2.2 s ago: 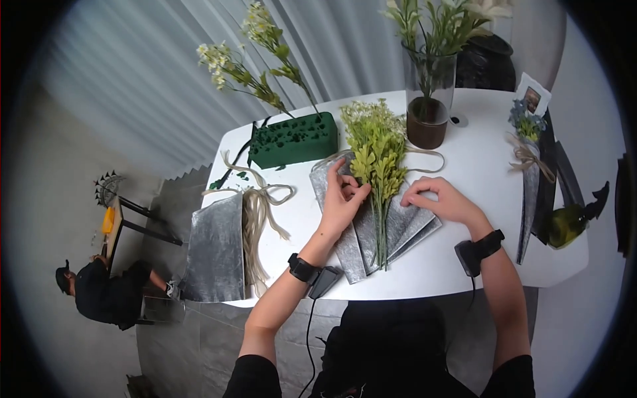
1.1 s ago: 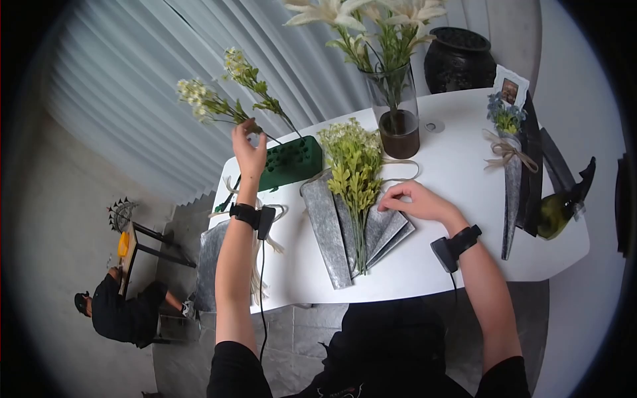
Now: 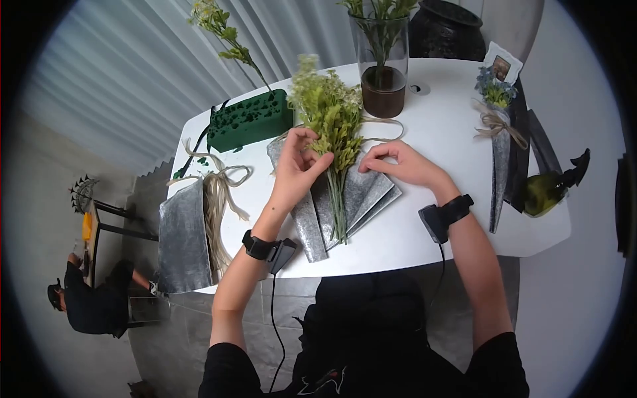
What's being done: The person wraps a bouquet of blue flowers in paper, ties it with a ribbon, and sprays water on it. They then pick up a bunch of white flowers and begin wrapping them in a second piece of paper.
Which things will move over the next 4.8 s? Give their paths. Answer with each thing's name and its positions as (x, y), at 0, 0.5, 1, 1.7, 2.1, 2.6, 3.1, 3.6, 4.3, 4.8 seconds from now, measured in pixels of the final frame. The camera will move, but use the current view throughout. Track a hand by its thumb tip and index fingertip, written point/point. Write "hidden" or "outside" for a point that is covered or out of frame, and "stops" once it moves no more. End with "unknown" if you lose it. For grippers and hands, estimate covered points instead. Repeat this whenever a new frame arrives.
white flower sprig: (231, 42) (231, 42) (231, 42) (231, 42) (231, 42) (189, 41) (216, 70) (317, 120) (323, 124) hidden
left hand: (330, 155)/(316, 137) (336, 164)/(326, 148) (332, 162)/(329, 147) (312, 140)/(309, 135) (269, 77)/(260, 62) (240, 60)/(229, 52) (257, 103)/(240, 82) (330, 159)/(326, 129) (336, 170)/(329, 140) (341, 173)/(321, 155)

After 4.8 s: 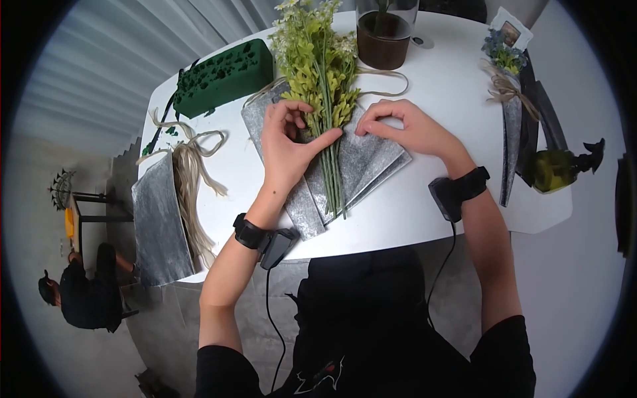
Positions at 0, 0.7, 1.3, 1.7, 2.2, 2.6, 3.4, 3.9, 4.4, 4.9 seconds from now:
bunch of white flowers with green leaves: (320, 90) (322, 94) (330, 95) (331, 95) (333, 95) (336, 93) stops
folded silver-gray wrapping paper: (320, 162) (320, 162) (321, 167) (323, 166) (322, 170) (322, 170) (318, 173) stops
left hand: (336, 133)/(310, 112) (336, 137)/(309, 116) (339, 137)/(322, 116) (343, 144)/(323, 113) (347, 151)/(326, 117) (346, 154)/(328, 116) (348, 147)/(334, 126) (347, 149)/(338, 131) (348, 151)/(339, 133) (362, 173)/(335, 133)
right hand: (367, 129)/(364, 135) (382, 115)/(381, 125) (390, 131)/(373, 132) (389, 134)/(375, 133) (387, 135)/(373, 134) (382, 132)/(370, 132) (365, 130)/(355, 128) (363, 129)/(354, 126) (359, 132)/(350, 125) (358, 132)/(343, 123)

